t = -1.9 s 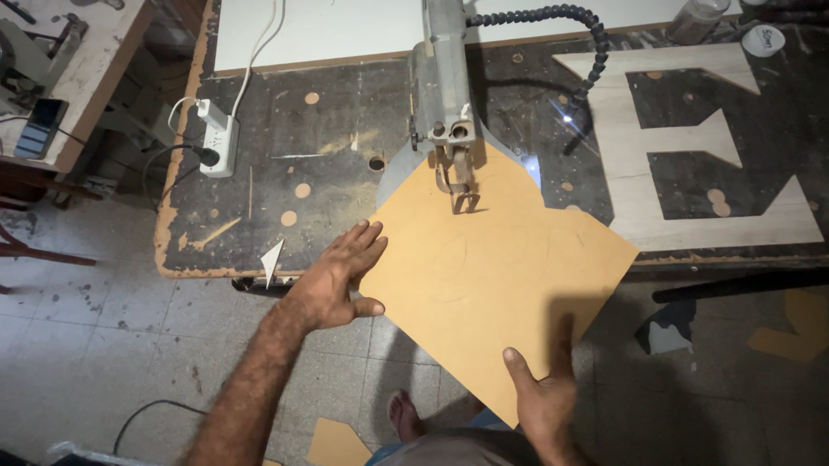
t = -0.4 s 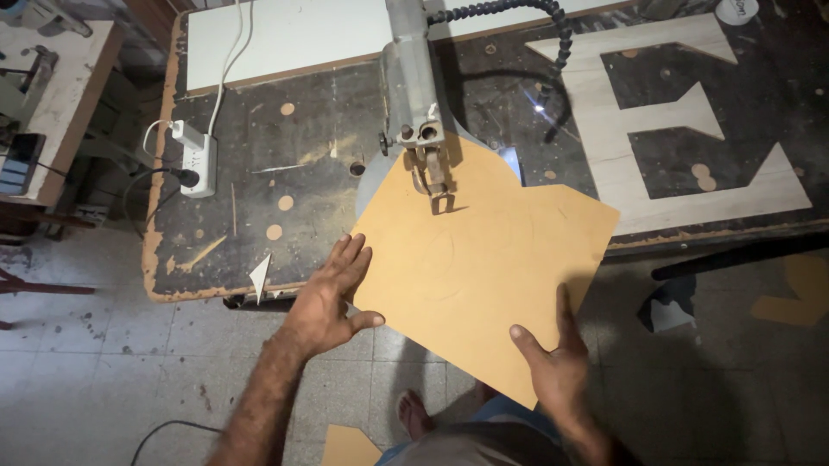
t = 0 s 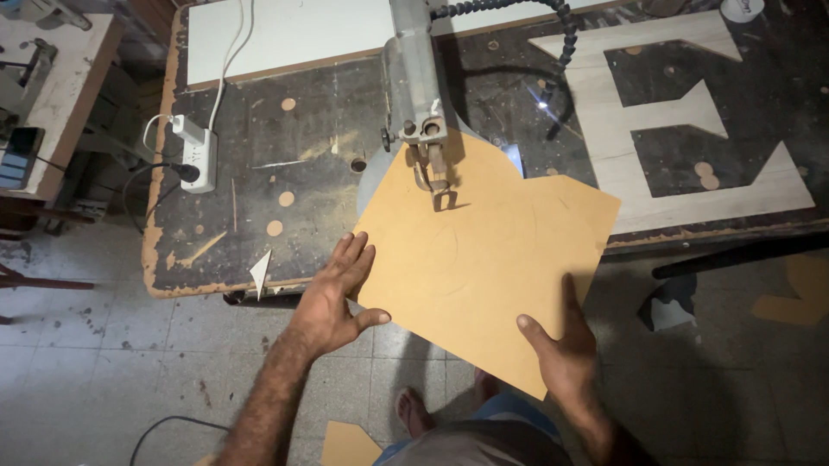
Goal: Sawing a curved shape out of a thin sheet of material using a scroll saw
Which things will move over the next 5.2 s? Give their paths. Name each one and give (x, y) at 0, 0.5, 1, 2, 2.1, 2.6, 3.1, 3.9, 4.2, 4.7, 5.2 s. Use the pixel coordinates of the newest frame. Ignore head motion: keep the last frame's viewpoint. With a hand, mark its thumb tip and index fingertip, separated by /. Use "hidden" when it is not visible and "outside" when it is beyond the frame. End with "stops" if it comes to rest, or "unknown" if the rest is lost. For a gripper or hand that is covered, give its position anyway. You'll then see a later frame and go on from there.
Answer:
thin yellow-orange sheet: (481, 255) (480, 251) (479, 252) (473, 254) (473, 254) (475, 251) (480, 245) (483, 235) (485, 230) (484, 222) (487, 213)
left hand: (391, 318)/(371, 246) (392, 318)/(373, 245) (389, 314)/(370, 239) (378, 306)/(366, 232) (377, 305)/(365, 231) (377, 305)/(366, 230) (392, 311)/(373, 238) (418, 322)/(385, 259) (426, 324)/(390, 265) (435, 320)/(397, 274) (433, 323)/(415, 286)
right hand: (527, 318)/(570, 279) (529, 313)/(572, 273) (525, 313)/(569, 273) (512, 317)/(560, 283) (511, 316)/(560, 282) (511, 318)/(559, 281) (527, 305)/(569, 257) (547, 286)/(581, 225) (545, 298)/(547, 289) (543, 328)/(551, 265) (573, 302)/(561, 249)

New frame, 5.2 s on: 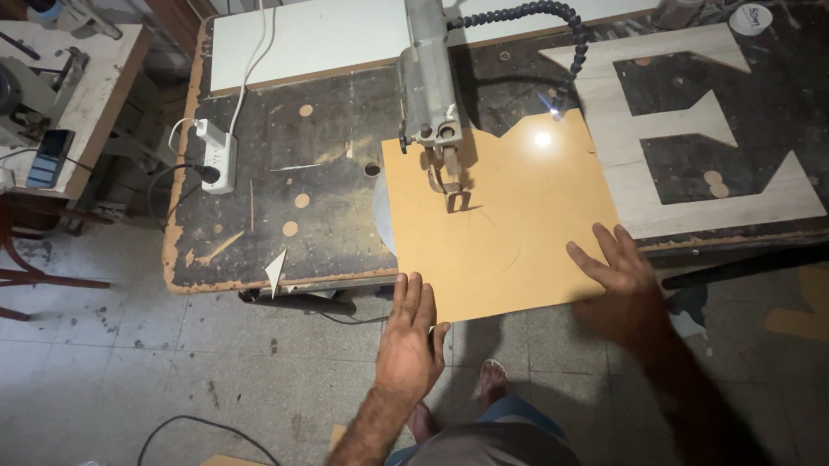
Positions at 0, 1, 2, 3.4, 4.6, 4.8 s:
left hand: (444, 321)/(427, 284) (463, 324)/(453, 291) (474, 323)/(462, 289) (466, 316)/(454, 285) (473, 313)/(458, 281) (472, 311)/(457, 281)
right hand: (582, 304)/(570, 251) (589, 278)/(578, 217) (594, 269)/(578, 206) (588, 271)/(576, 207) (573, 262)/(572, 200) (575, 262)/(572, 199)

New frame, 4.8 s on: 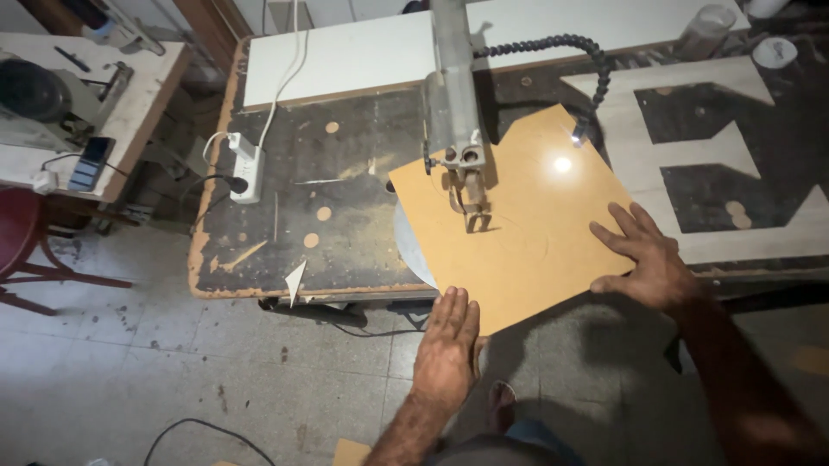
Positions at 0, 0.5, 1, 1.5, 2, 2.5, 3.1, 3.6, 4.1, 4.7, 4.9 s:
left hand: (488, 333)/(474, 302) (488, 336)/(475, 304) (487, 331)/(476, 299) (488, 330)/(477, 300) (487, 328)/(475, 297) (488, 327)/(476, 297) (484, 324)/(473, 294) (478, 323)/(469, 292) (476, 320)/(468, 288) (470, 316)/(464, 284) (470, 316)/(463, 284)

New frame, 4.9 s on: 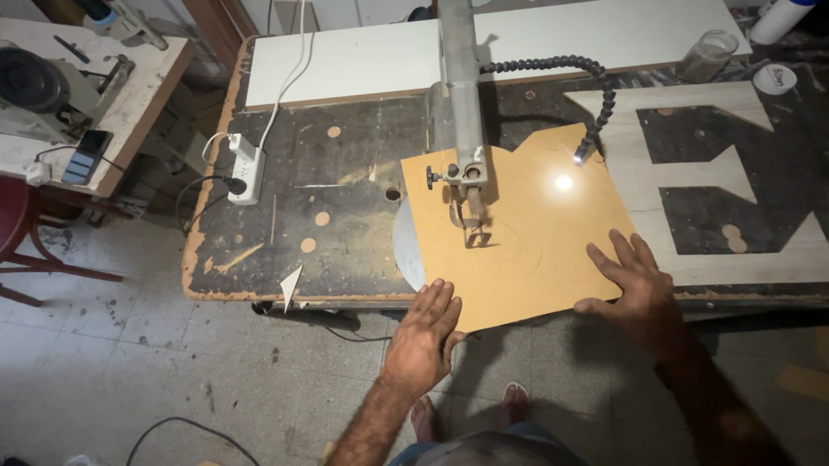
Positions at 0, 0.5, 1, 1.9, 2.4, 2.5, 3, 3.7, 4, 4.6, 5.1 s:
left hand: (465, 331)/(460, 298) (456, 328)/(456, 296) (459, 328)/(455, 295) (454, 324)/(452, 291) (451, 322)/(450, 288) (452, 321)/(451, 286) (449, 318)/(449, 284) (445, 314)/(448, 279) (444, 311)/(447, 277) (452, 312)/(440, 282) (454, 300)/(443, 284)
right hand: (575, 305)/(590, 248) (573, 311)/(591, 253) (569, 316)/(589, 258) (565, 318)/(586, 263) (562, 318)/(585, 262) (562, 317)/(585, 263) (559, 316)/(586, 262) (557, 315)/(585, 262) (556, 317)/(585, 262) (556, 316)/(586, 265) (595, 263)/(596, 250)

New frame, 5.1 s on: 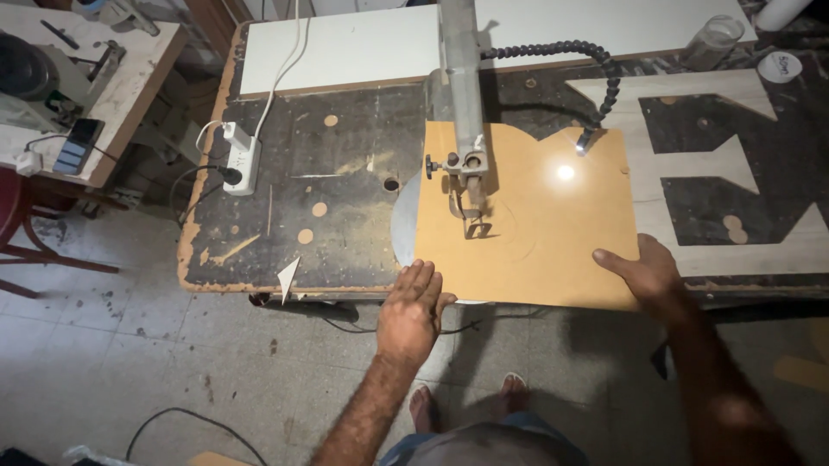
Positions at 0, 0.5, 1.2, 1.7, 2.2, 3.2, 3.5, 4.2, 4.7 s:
left hand: (452, 293)/(441, 276) (452, 295)/(439, 275) (445, 290)/(437, 271) (453, 289)/(440, 264) (451, 286)/(440, 261) (447, 280)/(436, 254) (444, 278)/(434, 251) (439, 271)/(433, 245) (433, 267)/(430, 240)
right hand: (595, 255)/(596, 242) (596, 255)/(603, 245) (596, 257)/(604, 249) (578, 249)/(604, 257) (578, 245)/(604, 256) (574, 250)/(601, 260) (570, 250)/(597, 264) (574, 246)/(599, 263) (577, 264)/(604, 281)

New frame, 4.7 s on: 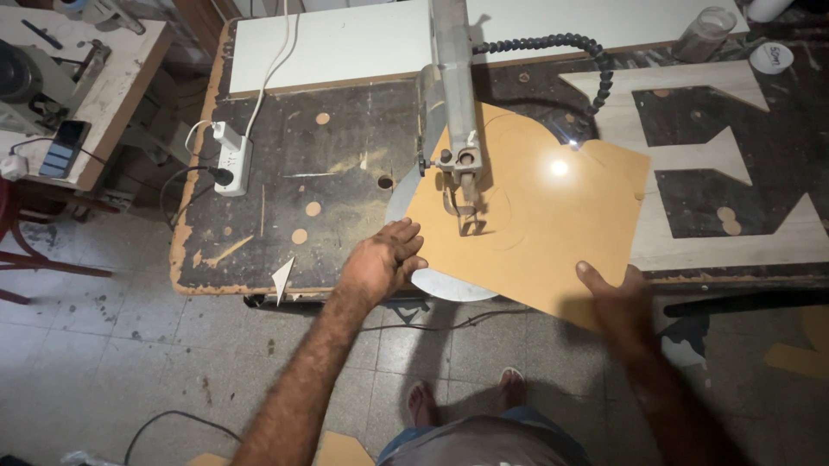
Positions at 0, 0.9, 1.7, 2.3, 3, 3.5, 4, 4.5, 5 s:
left hand: (429, 265)/(425, 238) (429, 257)/(426, 230) (423, 248)/(424, 221) (443, 262)/(428, 240) (440, 261)/(430, 242) (436, 256)/(428, 237) (436, 251)/(429, 234) stops
right hand: (574, 259)/(601, 275) (571, 254)/(591, 272) (570, 257)/(598, 274) (572, 233)/(600, 231) (576, 234)/(607, 232) (585, 237)/(615, 234) (587, 248)/(618, 244) stops

